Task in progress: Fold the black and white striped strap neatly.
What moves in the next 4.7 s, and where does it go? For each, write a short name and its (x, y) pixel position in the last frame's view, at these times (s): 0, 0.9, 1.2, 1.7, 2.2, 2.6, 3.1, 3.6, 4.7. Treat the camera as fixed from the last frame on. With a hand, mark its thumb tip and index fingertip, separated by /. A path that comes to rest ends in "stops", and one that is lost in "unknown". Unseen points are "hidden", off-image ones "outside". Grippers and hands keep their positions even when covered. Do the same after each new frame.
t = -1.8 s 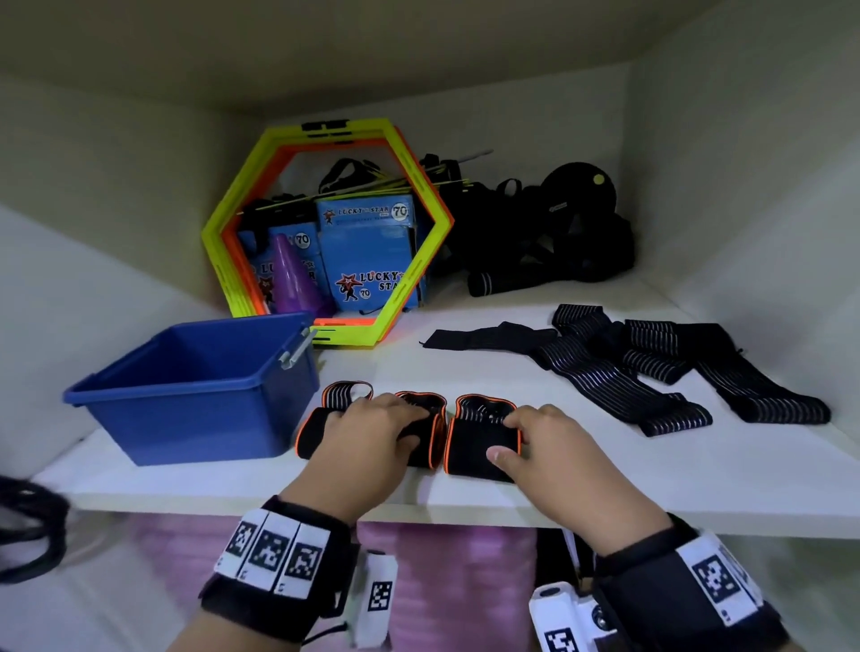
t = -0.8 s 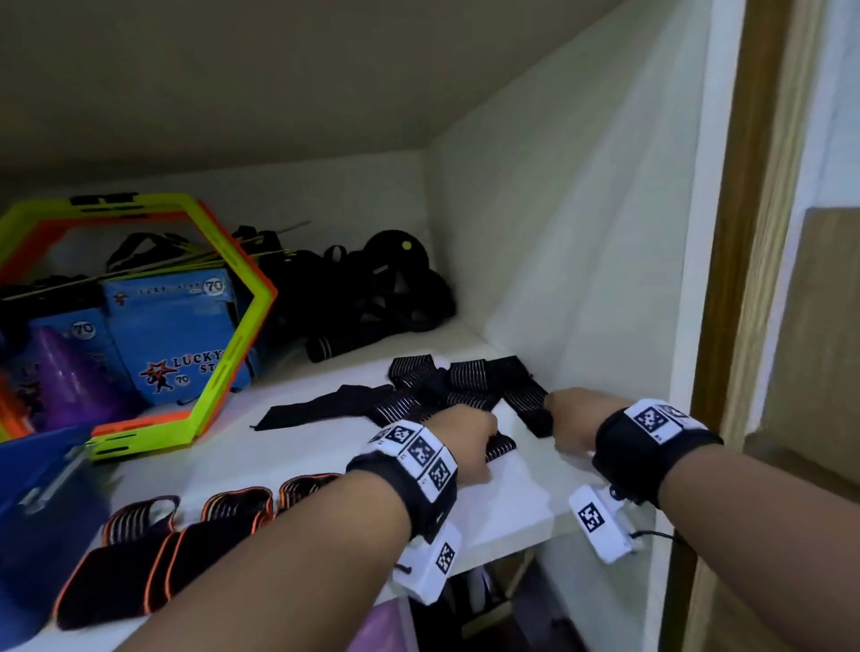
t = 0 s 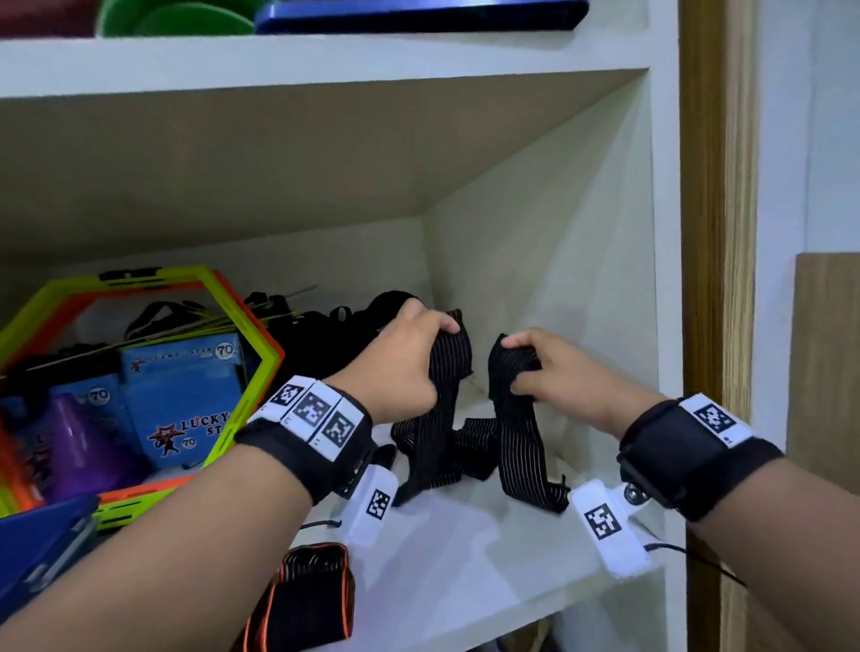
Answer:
black and white striped strap: (464, 417) (532, 494) (523, 547) (514, 553) (557, 576) (560, 580) (566, 569) (557, 630) (535, 638)
left hand: (422, 380)/(455, 331) (497, 414)/(507, 423) (490, 427)/(467, 472) (462, 431)/(476, 437) (457, 465)/(471, 467) (474, 552)/(470, 498) (463, 495)/(462, 558) (507, 535)/(508, 515) (503, 553)/(513, 519)
right hand: (513, 385)/(501, 351) (570, 437)/(565, 431) (572, 464)/(573, 469) (598, 534)/(555, 468) (583, 518)/(587, 538) (590, 518)/(577, 531) (580, 502)/(573, 509) (546, 528)/(550, 533) (529, 522)/(550, 521)

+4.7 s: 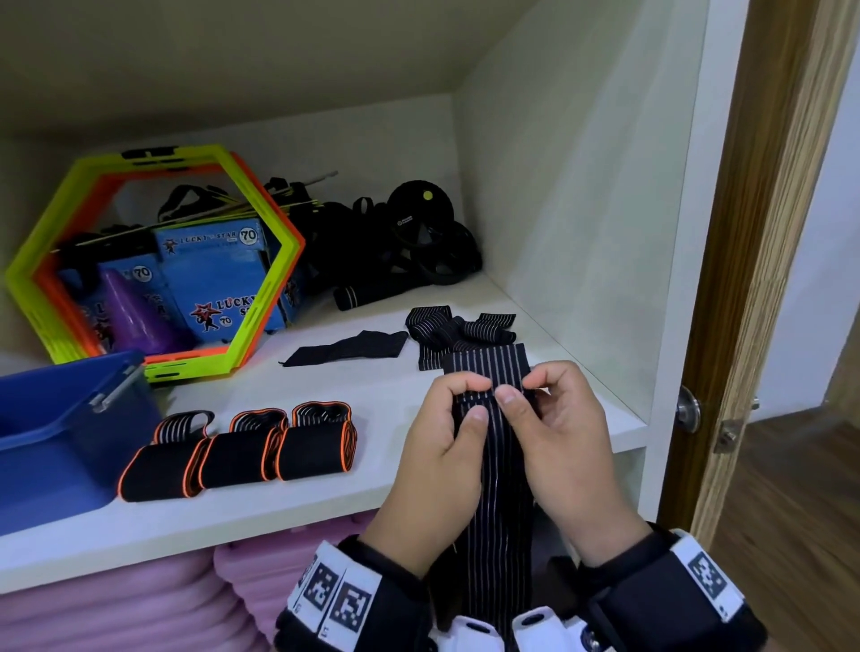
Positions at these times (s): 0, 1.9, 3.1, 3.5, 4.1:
black and white striped strap: (494, 477) (451, 405) (419, 398) (415, 396) (410, 403)
left hand: (477, 411)/(490, 383) (406, 319)/(400, 327) (374, 316)/(380, 311) (405, 320)/(407, 317) (427, 506)/(424, 456)
right hand: (505, 387)/(525, 386) (465, 412)/(458, 391) (436, 422)/(439, 415) (437, 436)/(442, 428) (475, 483)/(446, 450)

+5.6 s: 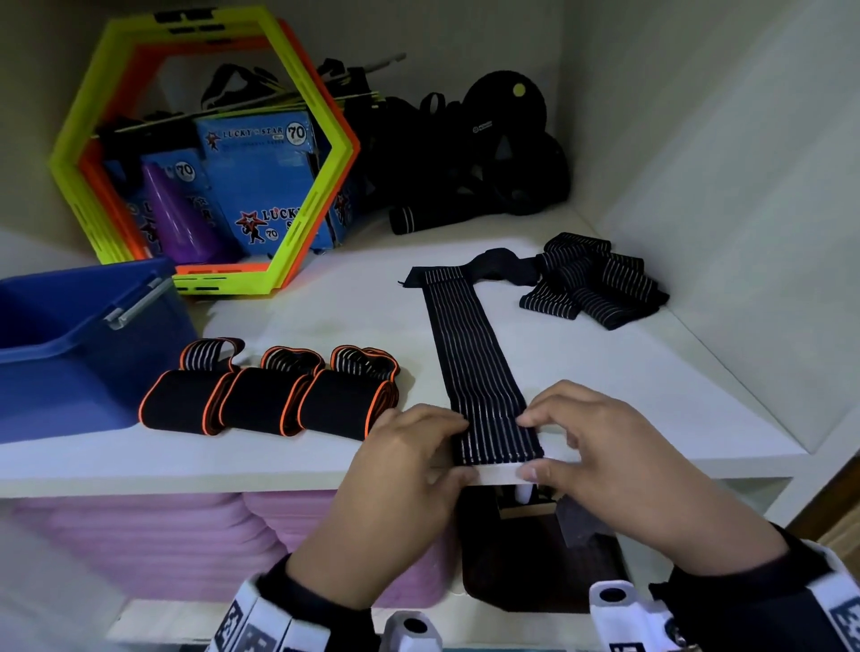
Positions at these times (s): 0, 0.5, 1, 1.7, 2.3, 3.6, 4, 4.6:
black and white striped strap: (470, 366) (474, 366) (479, 373) (483, 376) (484, 375) (502, 387) (508, 386) (523, 396)
left hand: (475, 474)/(472, 419) (458, 419)/(449, 389) (488, 448)/(467, 433) (473, 410)/(436, 463) (478, 462)/(472, 399) (454, 451)/(488, 405) (477, 398)/(466, 375) (502, 409)/(504, 390)
right hand: (517, 468)/(512, 425) (523, 421)/(531, 396) (511, 467)/(515, 416) (525, 405)/(574, 454) (507, 450)/(512, 398) (520, 460)/(521, 394) (532, 384)/(582, 433) (545, 385)/(559, 375)

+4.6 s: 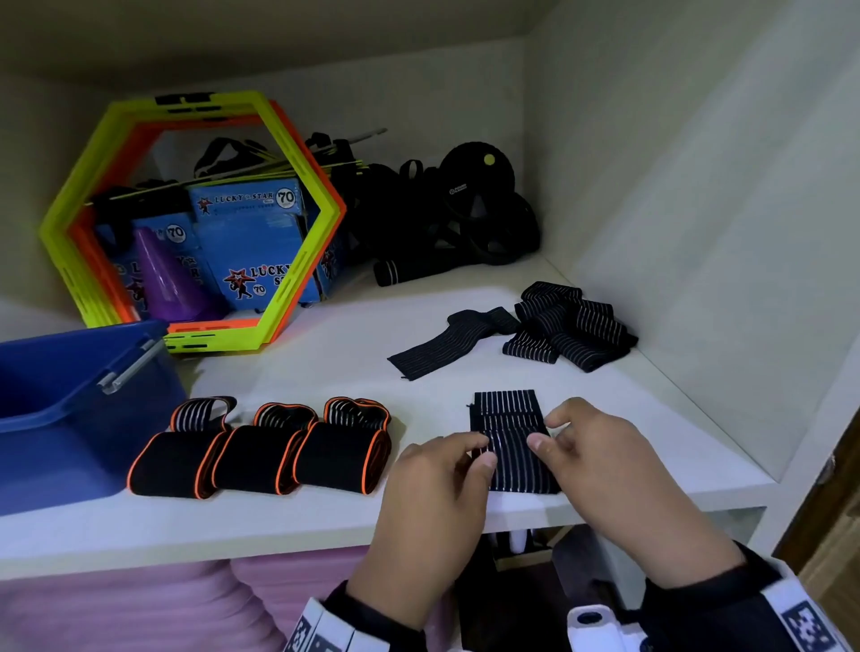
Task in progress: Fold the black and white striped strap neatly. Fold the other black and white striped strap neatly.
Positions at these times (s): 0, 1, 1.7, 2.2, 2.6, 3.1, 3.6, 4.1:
black and white striped strap: (513, 441) (507, 457) (514, 462) (454, 450) (348, 364) (150, 370) (131, 403) hidden
left hand: (495, 456)/(495, 436) (480, 434)/(474, 433) (491, 449)/(493, 415) (234, 418)/(242, 417) (197, 478)/(191, 454) (199, 475)/(204, 448) (198, 467)/(206, 440) (273, 344)/(264, 356)
right hand: (533, 430)/(545, 419) (537, 442)/(563, 477) (529, 460)/(526, 421) (486, 460)/(491, 411) (423, 365)/(422, 352) (255, 366)/(274, 352) (247, 397)/(266, 379) (446, 309)/(449, 304)

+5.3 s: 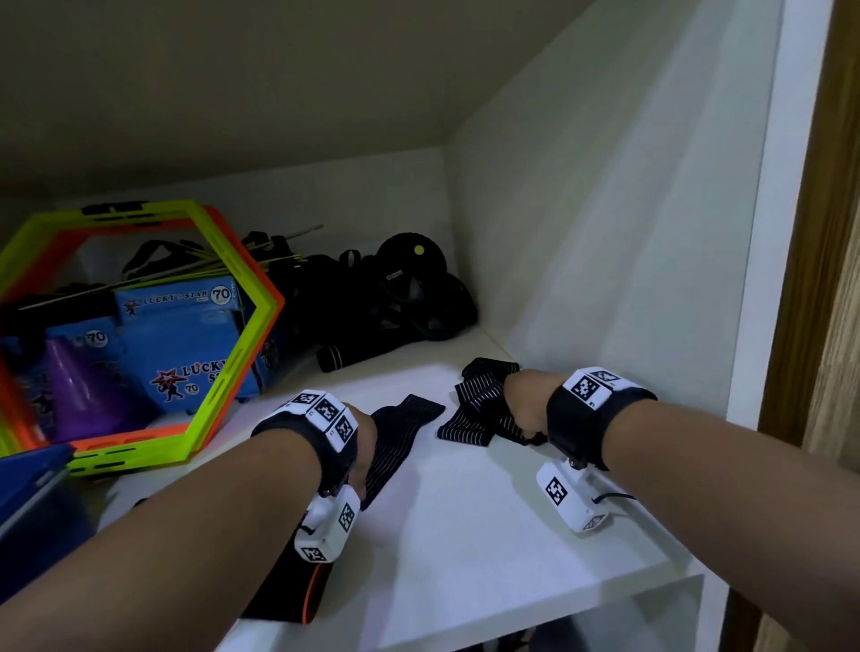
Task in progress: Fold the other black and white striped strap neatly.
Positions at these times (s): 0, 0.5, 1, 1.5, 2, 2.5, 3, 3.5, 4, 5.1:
black and white striped strap: (410, 417) (451, 418) (409, 354) (454, 364) (445, 436) (466, 463) (502, 467) (543, 547) (513, 589) (417, 508)
right hand: (522, 424)/(523, 413) (497, 363)/(489, 360) (476, 273)/(474, 271) (480, 226)/(462, 231) (484, 330)/(489, 329) (455, 327)/(475, 322) (489, 327)/(497, 296) (531, 378)/(508, 318) (479, 401)/(495, 377) outside

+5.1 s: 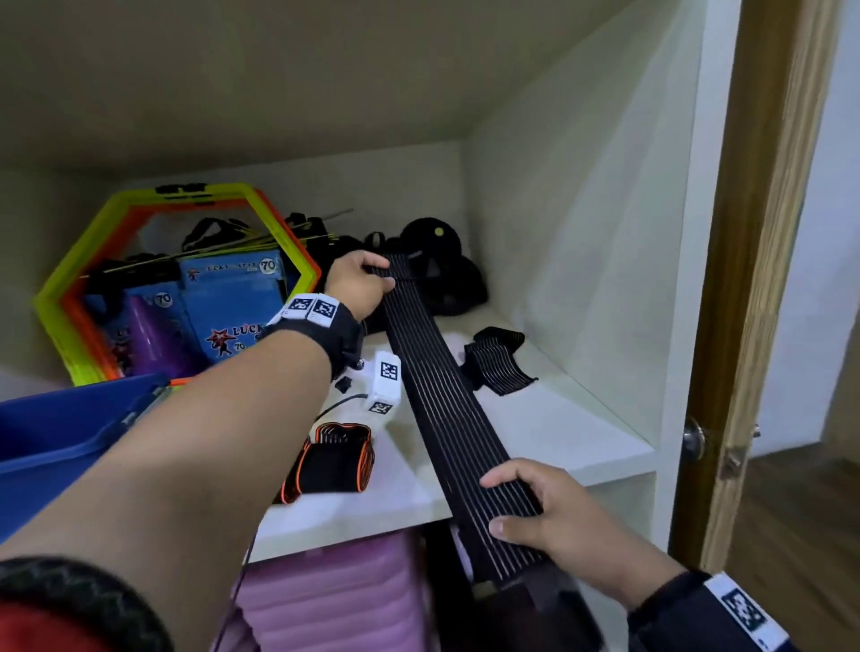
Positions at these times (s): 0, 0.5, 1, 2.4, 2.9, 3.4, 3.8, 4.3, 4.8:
black and white striped strap: (443, 410) (442, 434) (428, 434) (432, 424) (431, 428) (427, 425) (431, 426) (434, 431) (440, 433)
left hand: (393, 279)/(389, 266) (395, 331)/(401, 327) (389, 344)/(396, 342) (417, 486)/(419, 463) (421, 452)/(410, 463) (425, 450)/(413, 454) (423, 462)/(421, 469) (432, 502)/(430, 467) (422, 460)/(418, 458)
right hand: (490, 529)/(482, 492) (475, 485)/(478, 462) (455, 464)/(456, 450) (466, 485)/(466, 472) (470, 452)/(507, 478) (456, 466)/(465, 452) (475, 493)/(463, 449) (469, 491)/(466, 463) (466, 446)/(509, 473)

